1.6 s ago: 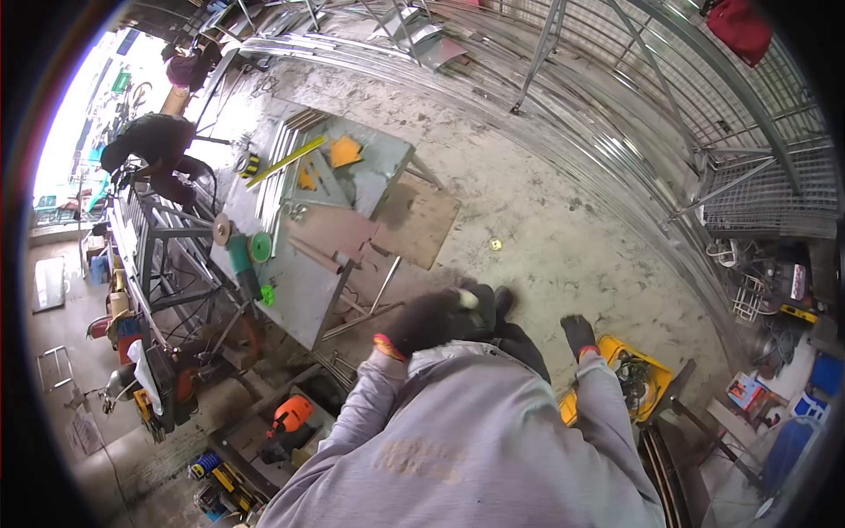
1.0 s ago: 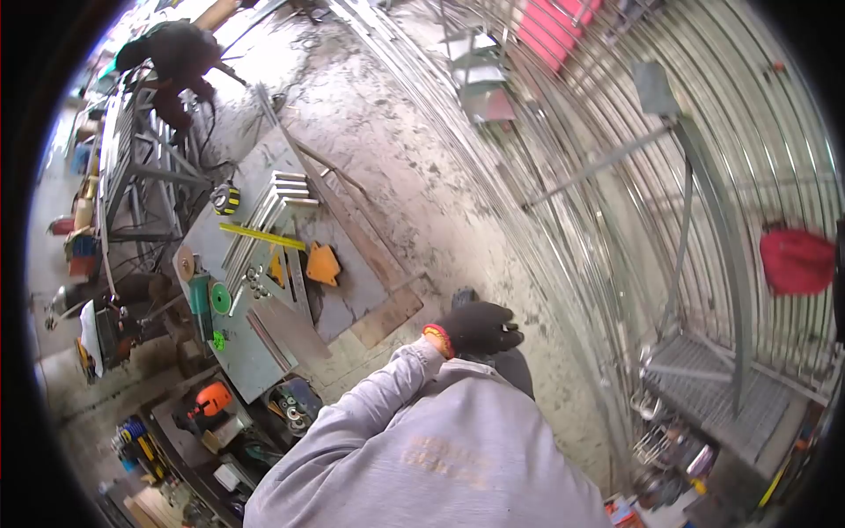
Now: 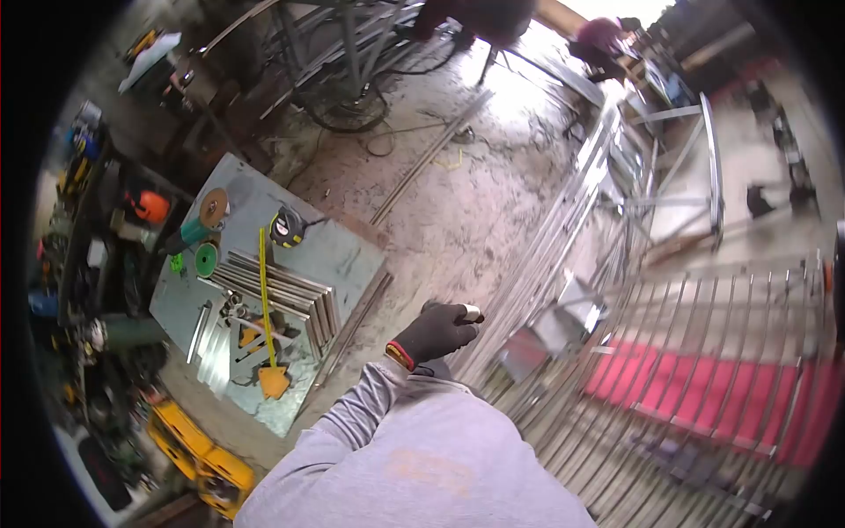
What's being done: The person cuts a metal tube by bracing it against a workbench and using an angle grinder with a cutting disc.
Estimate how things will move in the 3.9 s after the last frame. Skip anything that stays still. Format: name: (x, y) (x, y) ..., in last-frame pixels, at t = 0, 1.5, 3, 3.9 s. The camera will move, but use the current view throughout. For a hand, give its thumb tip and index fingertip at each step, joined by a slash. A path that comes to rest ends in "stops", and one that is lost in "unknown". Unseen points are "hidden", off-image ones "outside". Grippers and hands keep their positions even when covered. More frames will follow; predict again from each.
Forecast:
left hand: (473, 334)/(475, 317) (348, 129)/(341, 137) (362, 119)/(363, 120) (397, 100)/(399, 91)
right hand: (500, 422)/(499, 420) (344, 11)/(336, 7) (349, 20)/(341, 20) (409, 65)/(386, 69)

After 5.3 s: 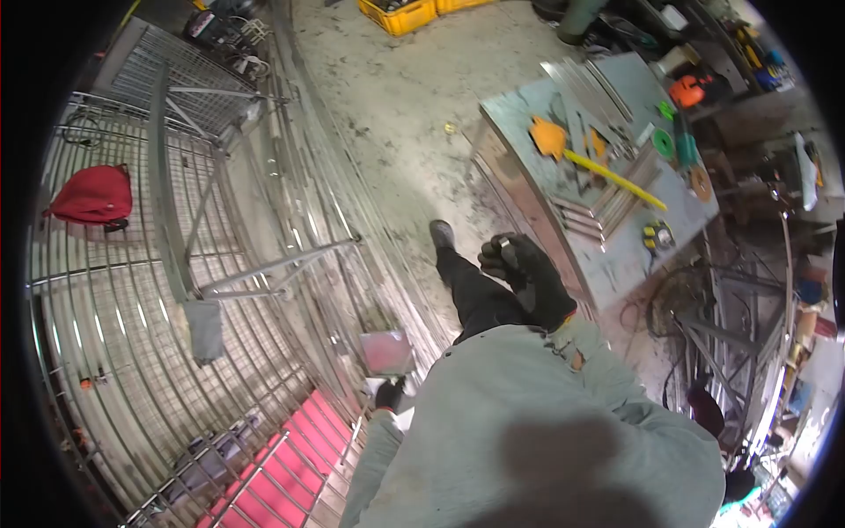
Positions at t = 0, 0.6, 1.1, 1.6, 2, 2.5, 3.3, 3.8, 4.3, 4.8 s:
teal angle grinder: (685, 145) (685, 145) (685, 145) (685, 145) (685, 145) (685, 145) (690, 157) (677, 174) stops
straight steel tube: (609, 90) (609, 90) (609, 90) (609, 90) (609, 90) (609, 90) (609, 90) (628, 89) stops
small steel tube offcut: (506, 246) (462, 28) outside (625, 134) (632, 144) (615, 124) hidden hidden hidden hidden
left hand: (406, 376)/(398, 378) (336, 242)/(336, 240) (354, 27)/(357, 38) outside outside (632, 36)/(625, 36) (668, 104)/(690, 123) (673, 129)/(692, 151) stops
right hand: (509, 248)/(496, 239) (444, 30)/(452, 20) outside (632, 133)/(634, 147) (633, 142)/(635, 157) (616, 122)/(624, 138) (606, 69)/(607, 81) (616, 53)/(614, 57) (612, 63)/(606, 68) (616, 63)/(606, 68)

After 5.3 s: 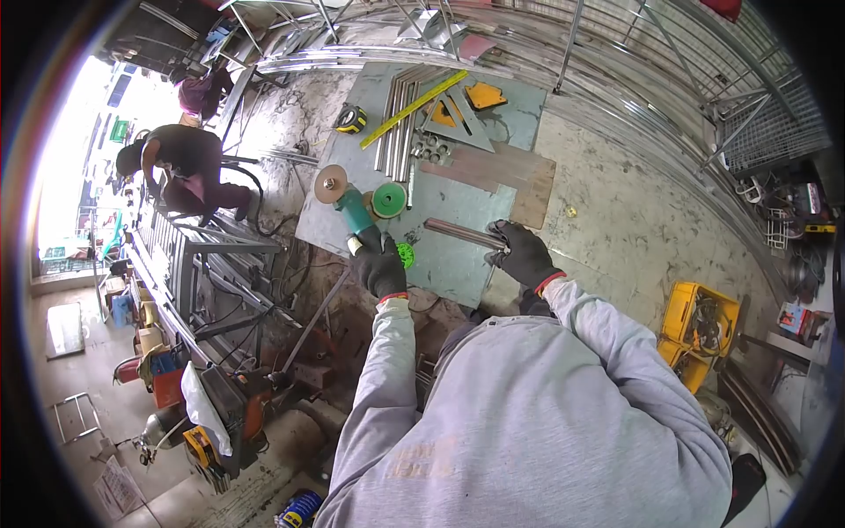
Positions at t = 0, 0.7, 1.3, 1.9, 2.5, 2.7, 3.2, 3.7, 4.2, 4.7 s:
right hand: (489, 257)/(495, 226) (488, 259)/(493, 229) (487, 258)/(493, 230) (487, 256)/(492, 228) (486, 256)/(492, 228) (487, 255)/(492, 229) (515, 249)/(510, 247) (510, 243)/(505, 250) (503, 244)/(500, 251) (509, 239)/(516, 229)

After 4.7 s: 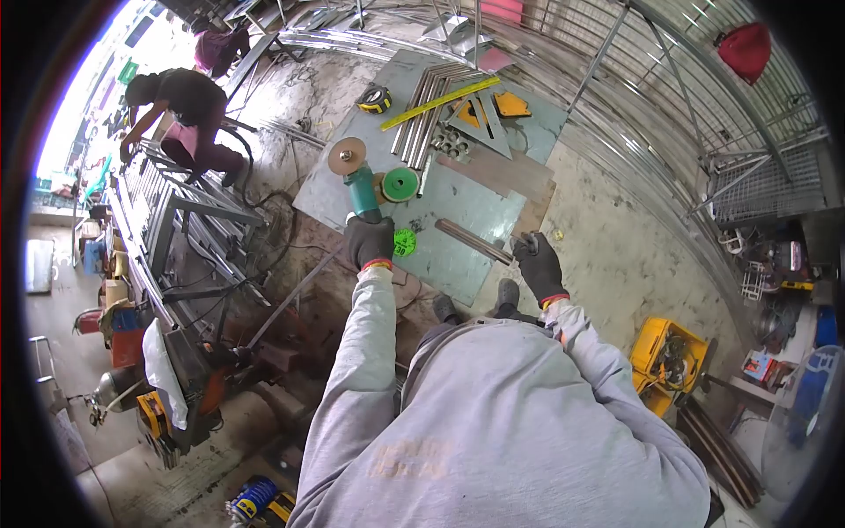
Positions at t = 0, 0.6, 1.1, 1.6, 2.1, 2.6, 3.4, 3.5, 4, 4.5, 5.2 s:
teal angle grinder: (360, 190) (359, 189) (359, 188) (360, 191) (360, 191) (360, 191) (359, 191) (359, 190) (350, 206) (376, 233) (390, 248)
metal triangle square: (483, 127) (477, 117) (493, 128) hidden hidden hidden (500, 123) stops
left hand: (386, 220)/(364, 222) (382, 219)/(360, 221) (380, 218)/(360, 219) (381, 219)/(358, 219) (381, 219)/(356, 217) (380, 219)/(358, 218) (381, 219)/(358, 219) (381, 217)/(358, 218) (365, 238)/(367, 235) (391, 329)/(390, 301) (394, 326)/(395, 318)
right hand: (512, 244)/(519, 236) (487, 150)/(499, 129) (513, 139)/(514, 122) (449, 123)/(442, 118) (454, 121)/(450, 114) (452, 150)/(455, 142) (469, 176)/(469, 168) (487, 212)/(486, 203) (448, 248)/(439, 230) (362, 266)/(358, 261) (373, 274)/(373, 268)

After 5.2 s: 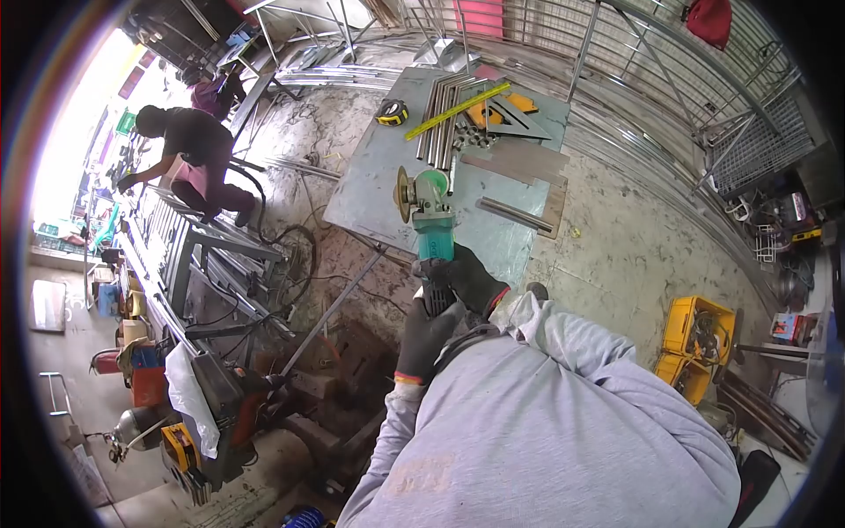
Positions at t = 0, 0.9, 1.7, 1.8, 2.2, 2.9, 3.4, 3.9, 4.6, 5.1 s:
teal angle grinder: (434, 236) (433, 265) (433, 287) (425, 302) (444, 348) (473, 344) (475, 344) (477, 345) stops
straight steel tube: (515, 215) (515, 215) (515, 215) (515, 215) (512, 257) (510, 287) stops
left hand: (448, 315)/(446, 308) (448, 304)/(420, 283) (458, 311)/(436, 298) (451, 322)/(431, 312) (474, 365)/(454, 361) (482, 372)/(459, 353) (485, 368)/(460, 350) (487, 370)/(463, 353) (489, 368)/(465, 348) (489, 363)/(468, 348)
right hand: (421, 263)/(419, 260) (417, 295)/(418, 288) (490, 268)/(493, 250) (518, 241)/(521, 215) (536, 258)/(526, 256) (529, 297)/(526, 303) (525, 292)/(525, 300) (526, 293)/(522, 294) stops

